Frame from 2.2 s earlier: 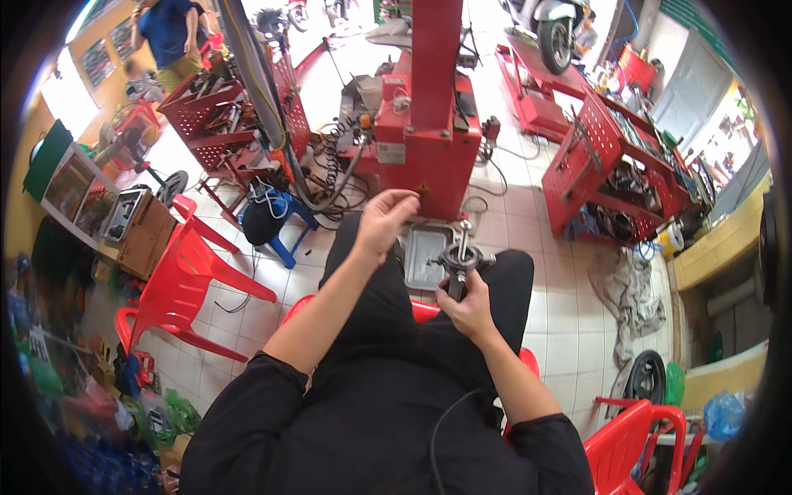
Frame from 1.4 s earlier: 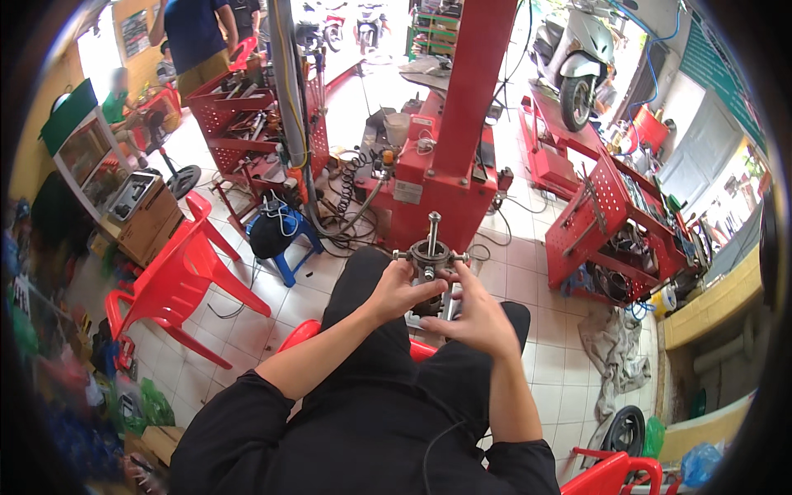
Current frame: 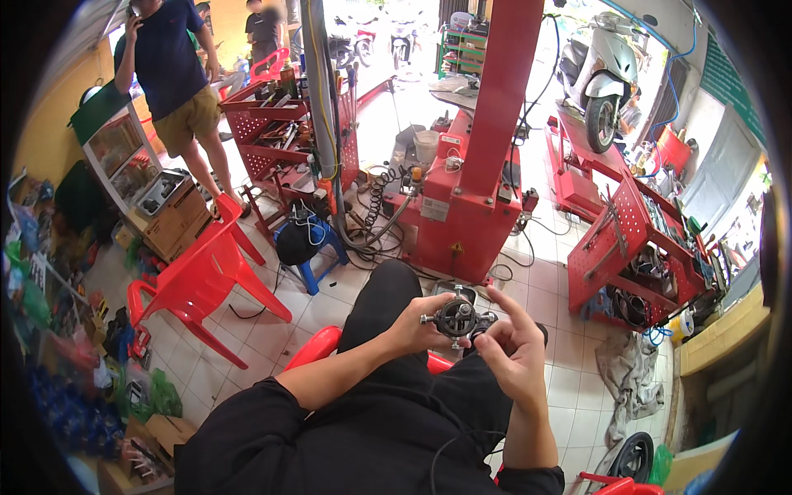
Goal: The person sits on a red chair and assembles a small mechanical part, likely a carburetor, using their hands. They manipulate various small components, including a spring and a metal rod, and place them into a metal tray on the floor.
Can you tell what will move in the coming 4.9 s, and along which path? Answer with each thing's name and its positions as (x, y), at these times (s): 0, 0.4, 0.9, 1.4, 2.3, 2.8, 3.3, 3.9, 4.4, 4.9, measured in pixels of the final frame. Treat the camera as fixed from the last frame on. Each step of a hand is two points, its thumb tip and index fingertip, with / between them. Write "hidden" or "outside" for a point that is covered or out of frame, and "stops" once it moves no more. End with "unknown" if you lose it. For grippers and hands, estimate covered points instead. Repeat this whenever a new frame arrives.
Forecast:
right hand: (481, 334)/(479, 321) (474, 342)/(470, 328) (488, 334)/(493, 298) (494, 333)/(501, 293) (497, 326)/(500, 287) (503, 315)/(494, 298) (499, 327)/(499, 296) (497, 327)/(498, 295) (494, 323)/(506, 282) (495, 326)/(517, 278)

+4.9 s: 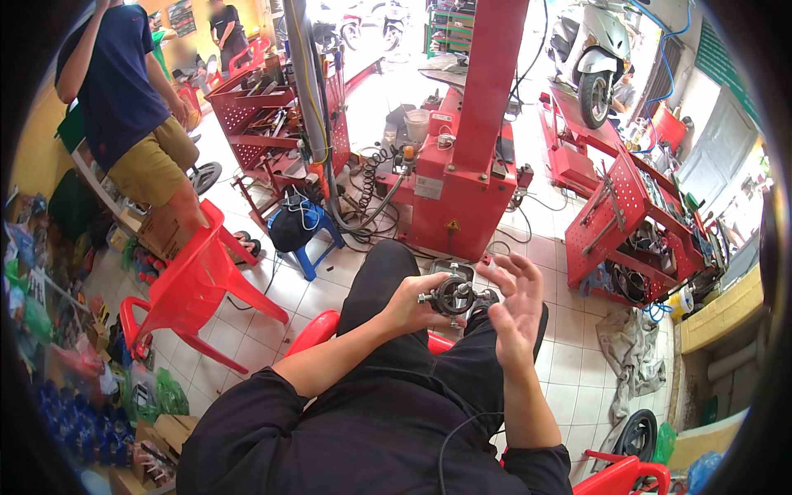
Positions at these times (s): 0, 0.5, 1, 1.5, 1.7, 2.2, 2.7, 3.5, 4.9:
right hand: (492, 304)/(512, 253) (493, 306)/(512, 256) (488, 307)/(504, 258) (487, 307)/(503, 259) (487, 307)/(504, 256) (492, 302)/(506, 257) (489, 303)/(503, 258) (487, 306)/(503, 262) (468, 306)/(473, 291)

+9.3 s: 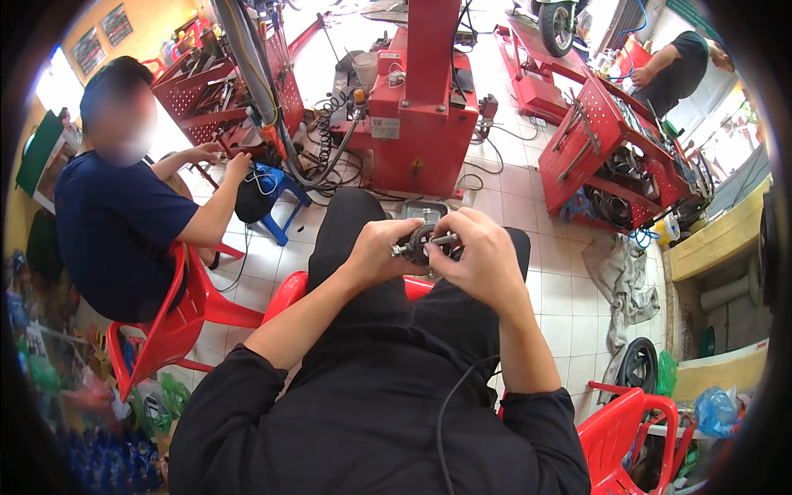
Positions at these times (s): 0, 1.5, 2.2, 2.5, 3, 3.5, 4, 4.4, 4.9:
metal shaft assembly with ring puller and bolts: (426, 245) (426, 243) (426, 249) (426, 249) (426, 250) (433, 191) (431, 182) stops
left hand: (428, 268)/(424, 225) (425, 265)/(426, 223) (424, 272)/(424, 232) (425, 273)/(423, 234) (428, 274)/(423, 235) (436, 214)/(438, 185) (433, 197)/(432, 176) stops
right hand: (438, 248)/(444, 233) (434, 246)/(439, 231) (435, 248)/(439, 234) (436, 247)/(442, 236) (437, 248)/(441, 236) (441, 192)/(443, 181) (439, 182)/(444, 177) (439, 176)/(446, 170) (443, 177)/(450, 171)

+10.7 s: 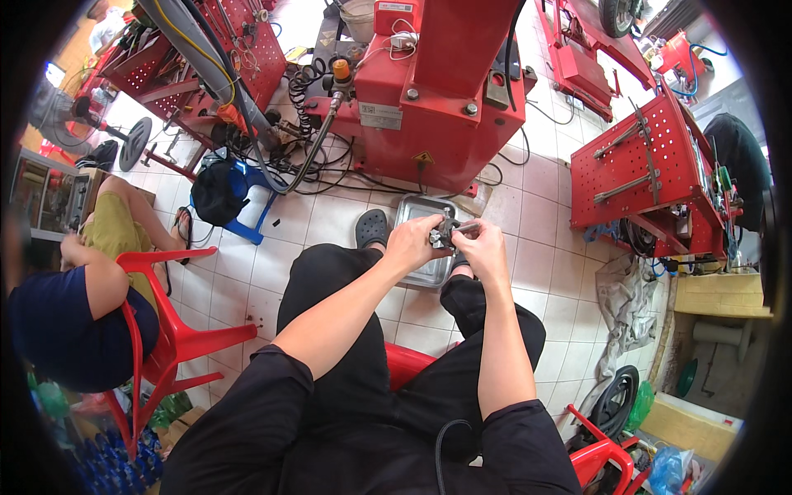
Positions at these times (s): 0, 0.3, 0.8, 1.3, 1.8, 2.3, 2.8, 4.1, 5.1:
metal shaft assembly with ring puller and bolts: (444, 234) (446, 235) (445, 235) (441, 229) (430, 214) stops
left hand: (447, 251)/(441, 220) (450, 255)/(445, 227) (447, 255)/(444, 224) (444, 246)/(438, 213) (441, 213)/(436, 210) (435, 222)/(436, 222) (434, 224)/(433, 223) (435, 225)/(432, 224) (443, 230)/(430, 226)
right hand: (456, 234)/(460, 232) (458, 237)/(463, 233) (458, 237)/(464, 233) (454, 229)/(458, 228) (472, 209)/(472, 209) (451, 213)/(450, 223) (459, 212)/(452, 232) (456, 212)/(453, 227) (451, 220)/(452, 219)

